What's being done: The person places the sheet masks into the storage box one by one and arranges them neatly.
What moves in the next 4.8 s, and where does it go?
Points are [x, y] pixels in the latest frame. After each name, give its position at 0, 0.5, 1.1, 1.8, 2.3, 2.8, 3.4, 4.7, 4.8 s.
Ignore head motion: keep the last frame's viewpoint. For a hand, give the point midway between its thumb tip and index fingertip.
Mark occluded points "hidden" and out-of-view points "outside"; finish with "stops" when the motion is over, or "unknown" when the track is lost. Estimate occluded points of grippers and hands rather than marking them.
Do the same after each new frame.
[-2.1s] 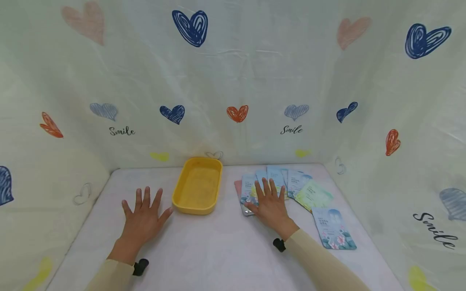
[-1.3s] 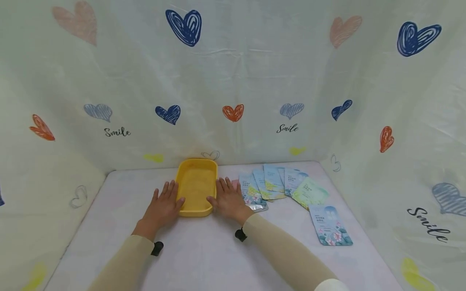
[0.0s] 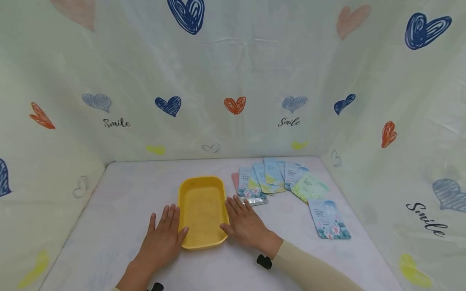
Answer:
blue floral sheet mask packet: [329, 219] [329, 219] [329, 219] [326, 218] [293, 216] [285, 215] [283, 215] stops
right hand: [221, 215] [220, 215] [278, 206] [324, 223] [292, 222] [279, 220] [280, 206] [286, 209] [286, 208]

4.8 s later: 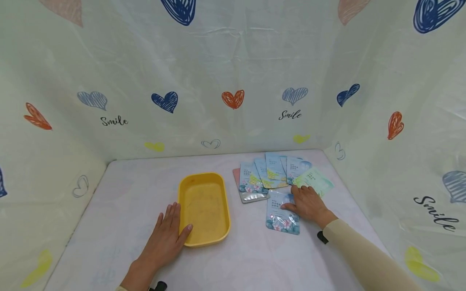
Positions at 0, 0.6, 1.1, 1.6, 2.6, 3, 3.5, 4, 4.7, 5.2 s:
blue floral sheet mask packet: [282, 212] [284, 208] [282, 206] [273, 209] [285, 201] [276, 194] [254, 191] [241, 189] [208, 193] [199, 198]
right hand: [288, 204] [286, 195] [286, 192] [278, 202] [291, 193] [284, 187] [262, 185] [249, 182] [215, 183] [204, 189]

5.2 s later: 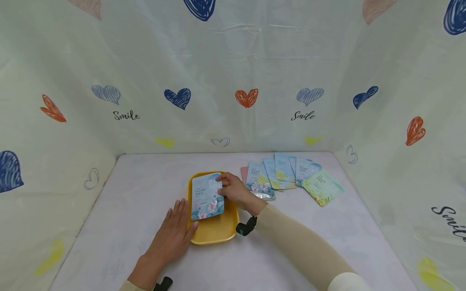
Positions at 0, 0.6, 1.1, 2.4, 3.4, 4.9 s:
green sheet mask packet: [323, 188] [323, 188] [323, 188] [323, 188] [322, 185] [270, 209]
right hand: [213, 187] [209, 191] [211, 192] [249, 178] [318, 187] [269, 204]

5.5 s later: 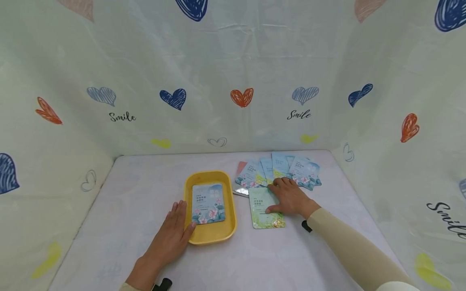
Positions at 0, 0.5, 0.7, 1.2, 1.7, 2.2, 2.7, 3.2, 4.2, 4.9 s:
green sheet mask packet: [267, 208] [266, 208] [264, 204] [264, 199] [261, 199] [257, 195] [246, 188] [219, 189] [204, 200] [206, 200]
right hand: [266, 200] [266, 201] [264, 194] [268, 188] [267, 189] [263, 184] [253, 178] [225, 177] [208, 188] [211, 188]

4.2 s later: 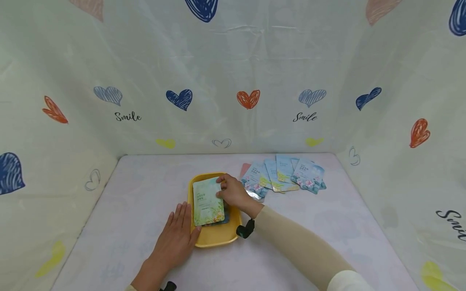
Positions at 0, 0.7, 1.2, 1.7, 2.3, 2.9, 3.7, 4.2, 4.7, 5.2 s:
blue floral sheet mask packet: [308, 175] [308, 175] [308, 175] [308, 175] [308, 176] [303, 180] [290, 191] [282, 200] stops
right hand: [213, 190] [215, 190] [229, 180] [276, 172] [297, 177] [292, 186] [278, 201] [270, 214] [285, 192] [285, 195]

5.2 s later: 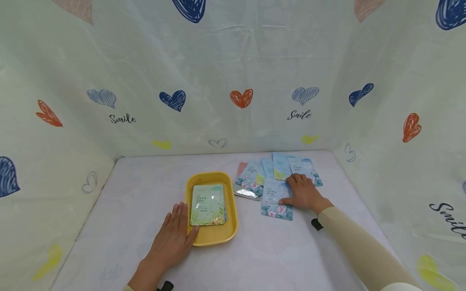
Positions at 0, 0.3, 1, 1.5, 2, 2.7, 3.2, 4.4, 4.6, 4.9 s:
blue floral sheet mask packet: [277, 200] [277, 199] [279, 194] [276, 195] [266, 190] [240, 187] [214, 194] [205, 203] stops
right hand: [281, 193] [281, 193] [284, 184] [282, 185] [273, 180] [247, 176] [219, 180] [210, 189] [214, 188] [225, 180]

